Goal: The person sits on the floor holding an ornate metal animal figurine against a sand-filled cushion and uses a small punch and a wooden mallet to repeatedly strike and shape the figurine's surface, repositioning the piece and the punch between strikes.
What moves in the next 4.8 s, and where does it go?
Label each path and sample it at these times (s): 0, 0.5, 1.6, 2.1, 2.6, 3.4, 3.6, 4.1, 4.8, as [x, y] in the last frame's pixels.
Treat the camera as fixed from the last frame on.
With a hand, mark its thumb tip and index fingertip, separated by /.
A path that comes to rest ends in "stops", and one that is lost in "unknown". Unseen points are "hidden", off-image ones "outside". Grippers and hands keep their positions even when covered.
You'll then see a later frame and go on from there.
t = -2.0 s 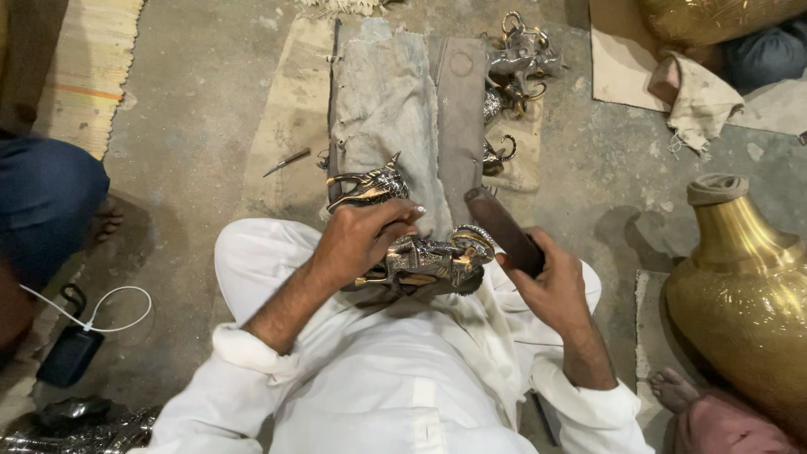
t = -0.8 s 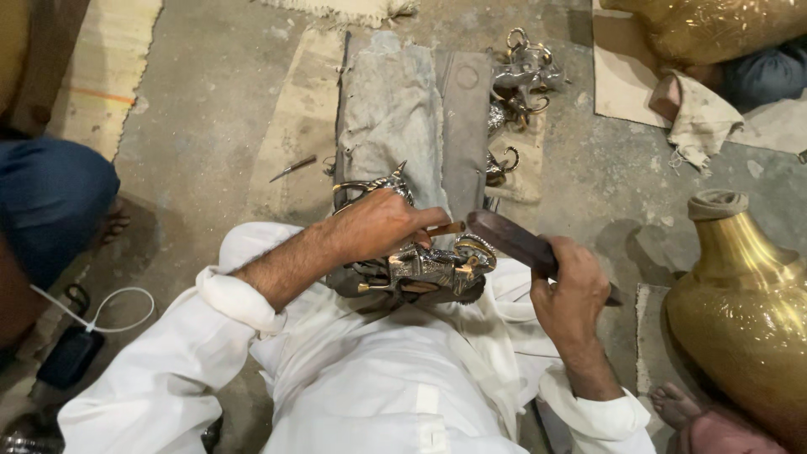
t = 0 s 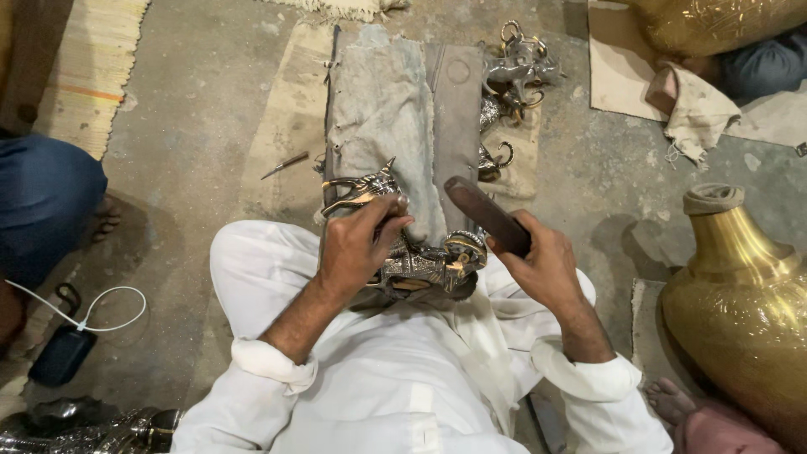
dark wooden mallet stick: [492, 218] [487, 187] [496, 157] [507, 168] [532, 170] [535, 166] [537, 168] [514, 163] [547, 164]
left hand: [406, 219]/[399, 199] [405, 220]/[396, 204] [404, 217]/[395, 203] [404, 217]/[392, 200] [391, 225]/[389, 200] [397, 219]/[394, 194] [394, 220]/[393, 195] [401, 218]/[391, 201] [394, 213]/[383, 200]
right hand: [493, 243]/[507, 227] [512, 190]/[508, 165] [524, 156]/[522, 145] [533, 157]/[528, 144] [534, 177]/[515, 153] [529, 163]/[520, 154] stops

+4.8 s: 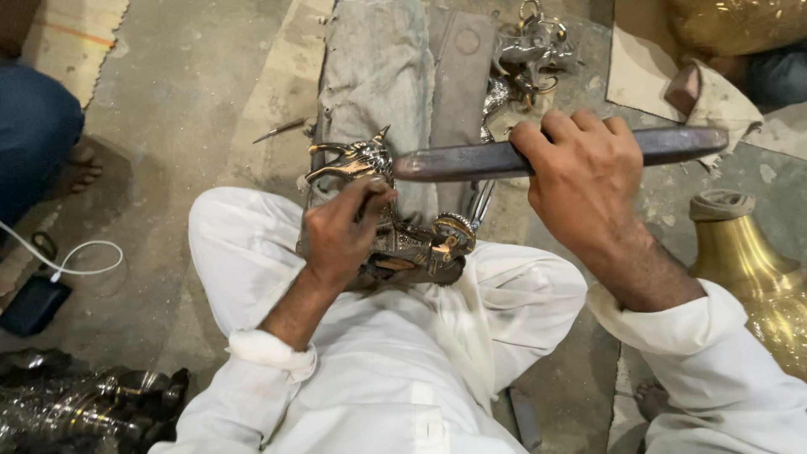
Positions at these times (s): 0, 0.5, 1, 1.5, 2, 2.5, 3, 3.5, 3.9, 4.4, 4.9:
dark wooden mallet stick: [552, 155] [508, 162] [539, 163] [539, 167] [539, 166] [516, 170] [518, 169] [535, 170] [543, 147] [510, 173] [520, 161]
small metal punch: [383, 195] [400, 197] [391, 207] [393, 205] [395, 201] [393, 194] [401, 192] [397, 200] [401, 193] [395, 199] [402, 199]
left hand: [389, 193]/[380, 178] [397, 207]/[393, 185] [388, 205]/[387, 180] [395, 208]/[391, 181] [394, 207]/[390, 182] [389, 208]/[386, 182] [395, 207]/[391, 184] [394, 210]/[396, 183] [396, 208]/[390, 181] [394, 210]/[388, 188] [397, 213]/[392, 189]
right hand: [537, 152]/[524, 139] [527, 166]/[526, 143] [531, 169]/[515, 143] [536, 162]/[522, 151] [541, 169]/[531, 153] [530, 183]/[519, 152] [538, 175]/[521, 150] [536, 174]/[524, 150] [534, 167]/[536, 149] [523, 181]/[516, 156] [533, 168]/[527, 148]

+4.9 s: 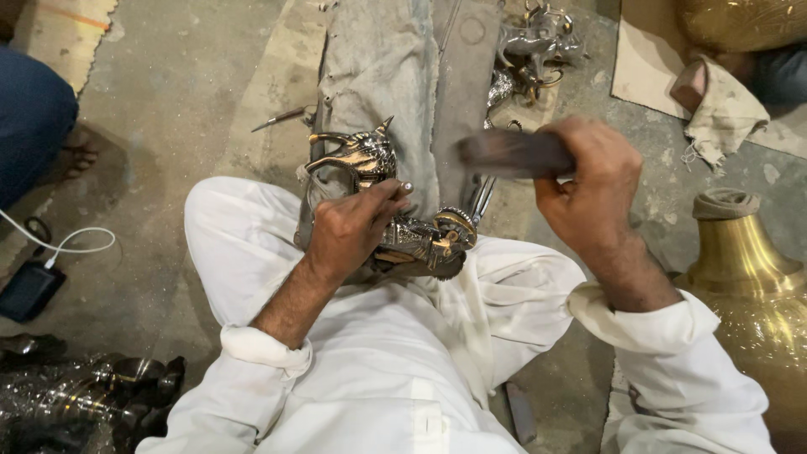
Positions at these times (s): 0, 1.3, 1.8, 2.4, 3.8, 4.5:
dark wooden mallet stick: [523, 155] [537, 157] [537, 170] [518, 166] [498, 222] [501, 194]
small metal punch: [402, 192] [399, 199] [394, 209] [404, 199] [282, 153] [399, 182]
ornate metal animal figurine: [397, 231] [397, 231] [397, 231] [397, 231] [386, 215] [393, 223]
left hand: [397, 205]/[393, 182] [397, 210]/[390, 187] [392, 211]/[393, 186] [398, 211]/[394, 190] [303, 168]/[294, 151] [399, 202]/[398, 172]
right hand: [536, 163]/[530, 142] [531, 169]/[536, 140] [534, 174]/[517, 154] [532, 170]/[528, 151] [464, 243]/[469, 224] [490, 223]/[501, 201]

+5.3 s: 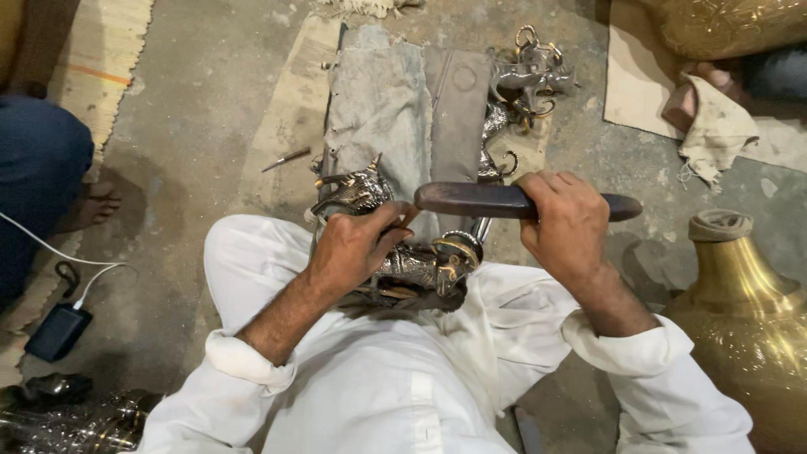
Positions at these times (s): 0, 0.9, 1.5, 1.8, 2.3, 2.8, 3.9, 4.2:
dark wooden mallet stick: [520, 202] [533, 208] [503, 218] [510, 227] [508, 235] [517, 234] [556, 232] [503, 232]
small metal punch: [406, 218] [420, 216] [423, 195] [438, 222] [441, 219] stops
left hand: [407, 233]/[405, 209] [414, 235]/[413, 210] [419, 219]/[425, 184] [423, 244]/[435, 210] [428, 240]/[439, 207] stops
right hand: [522, 207]/[523, 188] [531, 212]/[533, 192] [491, 252]/[495, 232] [496, 257]/[503, 241] [513, 245]/[523, 228] [511, 246]/[522, 236] [514, 240]/[528, 233] [504, 249]/[514, 234]

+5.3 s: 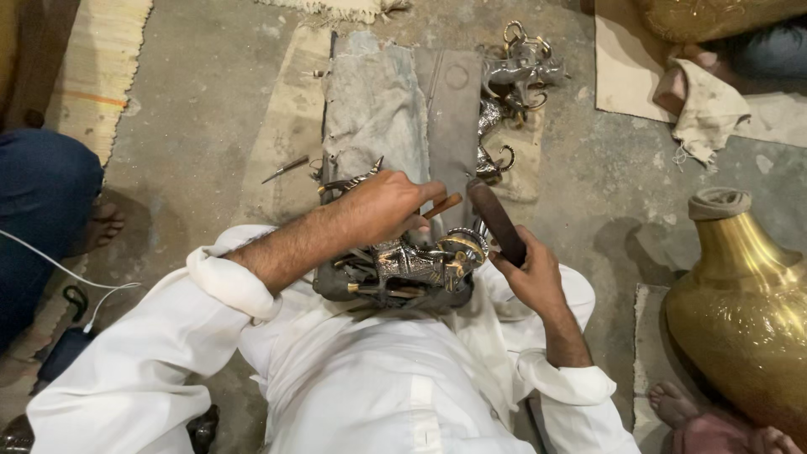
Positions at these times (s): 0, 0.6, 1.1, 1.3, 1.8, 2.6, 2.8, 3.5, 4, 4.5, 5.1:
dark wooden mallet stick: [498, 224] [528, 211] [504, 227] [533, 218] [498, 236] [515, 231] [498, 230] [507, 232] [504, 229] [530, 227] [498, 228]
right hand: [492, 257]/[502, 239] [511, 244]/[518, 226] [506, 248]/[515, 233] [501, 251]/[511, 238] [500, 261]/[509, 246] [501, 253]/[511, 243] [497, 248]/[506, 241] [493, 252]/[505, 241] [496, 243]/[510, 227] [499, 247]/[513, 238] [497, 246]/[508, 237]

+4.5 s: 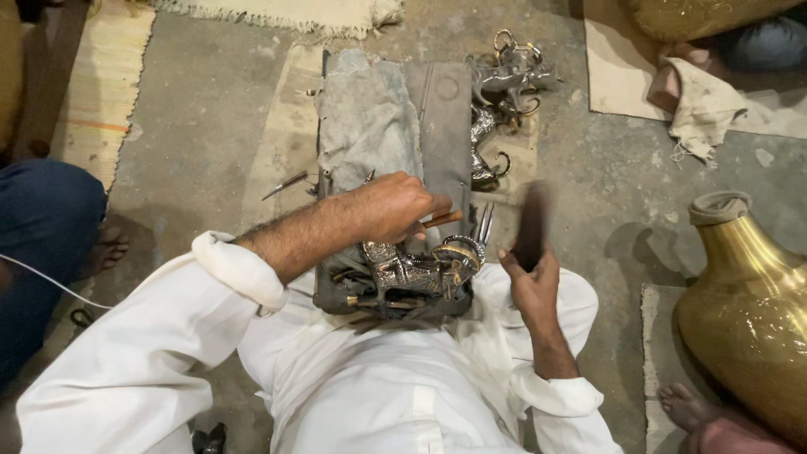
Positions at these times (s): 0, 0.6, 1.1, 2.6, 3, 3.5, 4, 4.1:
dark wooden mallet stick: [531, 231] [499, 233] [505, 235] [526, 226] [548, 229] [546, 225] [526, 244] [532, 253]
small metal punch: [441, 221] [442, 215] [442, 217] [443, 213] [444, 213] [445, 218] [425, 189] [393, 173]
left hand: [420, 240]/[433, 215] [422, 237]/[436, 208] [423, 234]/[438, 208] [425, 234]/[435, 204] [422, 236]/[433, 208] [424, 237]/[439, 210] [420, 211]/[430, 186] [395, 198]/[398, 168]

